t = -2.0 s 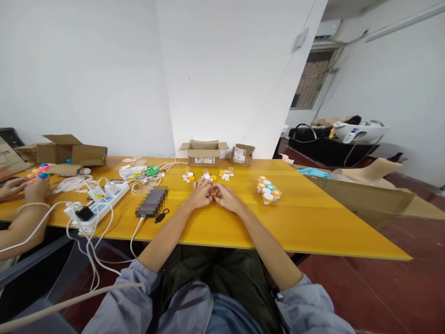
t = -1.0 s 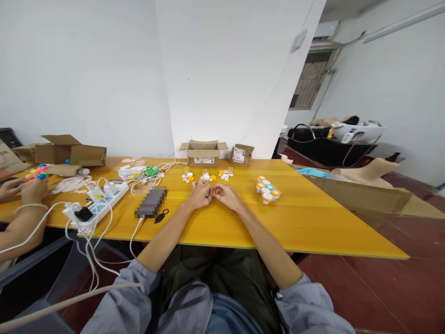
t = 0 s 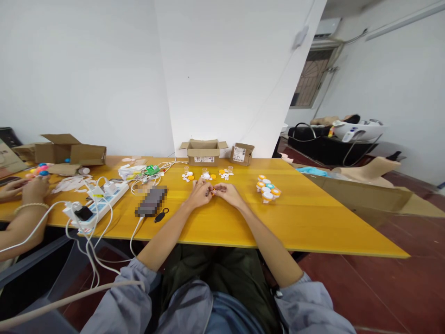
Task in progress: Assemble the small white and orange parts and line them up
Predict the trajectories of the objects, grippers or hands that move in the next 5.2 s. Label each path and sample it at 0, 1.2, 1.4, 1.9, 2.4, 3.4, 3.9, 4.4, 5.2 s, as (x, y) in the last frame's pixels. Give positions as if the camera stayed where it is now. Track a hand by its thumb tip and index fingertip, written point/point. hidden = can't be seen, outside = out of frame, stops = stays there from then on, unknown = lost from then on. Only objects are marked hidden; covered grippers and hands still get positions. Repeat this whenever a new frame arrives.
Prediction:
right hand: (209, 194)/(210, 191) (213, 192)/(215, 189) (213, 191)/(215, 189) stops

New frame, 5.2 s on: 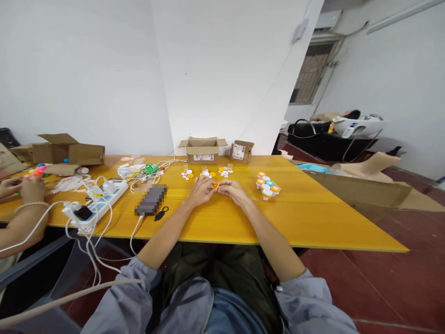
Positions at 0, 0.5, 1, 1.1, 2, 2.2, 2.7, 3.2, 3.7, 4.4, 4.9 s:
left hand: (215, 189)/(217, 187) (215, 189)/(217, 187) (215, 188)/(216, 185) (214, 188)/(215, 185) (214, 190)/(215, 189) (213, 189)/(215, 190) (212, 189)/(213, 191) (210, 188)/(212, 191) (205, 184)/(209, 182) (206, 185)/(209, 180) (207, 178)/(208, 179)
right hand: (215, 190)/(218, 185) (215, 190)/(218, 185) (215, 190)/(219, 186) (217, 187)/(221, 184) (215, 187)/(217, 186) (212, 188)/(215, 187) (214, 190)/(214, 188) (219, 186)/(217, 184) (220, 189)/(218, 188) (218, 187)/(214, 188) (207, 191)/(207, 183)

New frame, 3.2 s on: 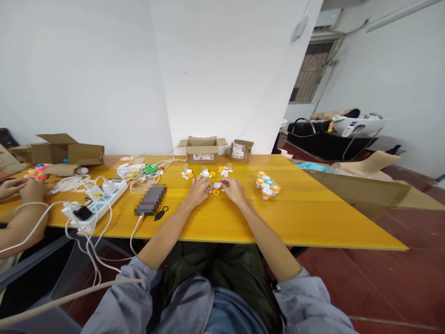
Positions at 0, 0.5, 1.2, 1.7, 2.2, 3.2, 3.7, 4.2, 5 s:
white round plastic insert: (217, 186) (215, 185) (215, 185) (213, 185) hidden hidden hidden hidden (246, 169)
small clear cup with white pieces: (210, 187) (209, 187) (208, 187) (208, 188) (202, 187) hidden hidden hidden (241, 167)
left hand: (210, 188)/(212, 190) (205, 184)/(209, 182) (206, 184)/(209, 179) (207, 178)/(208, 179) (196, 174)/(198, 177) (199, 178)/(200, 183) (201, 179)/(203, 186) (201, 179)/(202, 186) (206, 182)/(205, 187)
right hand: (219, 185)/(217, 184) (220, 188)/(218, 188) (218, 186)/(214, 188) (207, 190)/(207, 183) (196, 194)/(197, 183) (237, 175)/(236, 176) (234, 169)/(234, 170) (236, 166)/(232, 166) (247, 175)/(251, 175)

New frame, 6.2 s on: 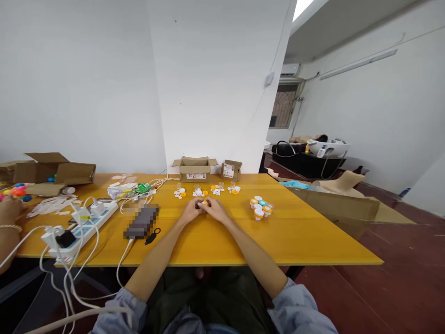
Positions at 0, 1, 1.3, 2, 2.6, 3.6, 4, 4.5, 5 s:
left hand: (206, 210)/(205, 203) (204, 199)/(197, 211) (204, 202)/(198, 212) (205, 204)/(201, 206) (206, 203)/(200, 206) (196, 203)/(194, 202) (197, 204)/(194, 198) (203, 205)/(206, 204) (202, 204)/(207, 206)
right hand: (197, 204)/(199, 206) (198, 214)/(199, 209) (199, 213)/(199, 209) (198, 213)/(203, 210) (199, 212)/(202, 210) (204, 207)/(204, 204) (201, 210)/(201, 206) stops

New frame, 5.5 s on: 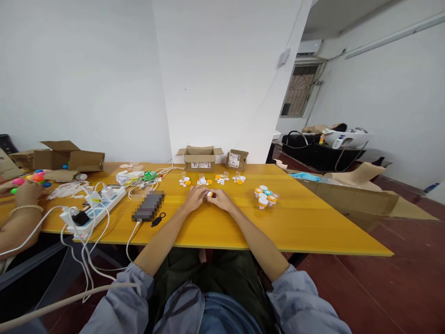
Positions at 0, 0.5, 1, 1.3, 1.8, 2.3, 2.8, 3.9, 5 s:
right hand: (206, 198)/(207, 200) (205, 197)/(204, 199) (205, 197)/(202, 197) (204, 197)/(200, 196) (204, 198)/(201, 196) (208, 197)/(206, 194) (209, 188)/(207, 189) (208, 188)/(208, 195) (208, 188)/(208, 196)

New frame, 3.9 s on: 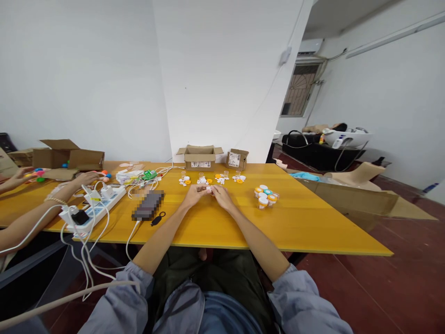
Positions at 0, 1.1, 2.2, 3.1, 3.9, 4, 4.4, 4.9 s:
left hand: (213, 191)/(213, 189) (212, 192)/(213, 189) (204, 192)/(208, 193) (203, 196)/(206, 197) (206, 186)/(209, 191) (207, 186)/(210, 190) (207, 187)/(207, 190) (212, 192)/(212, 191)

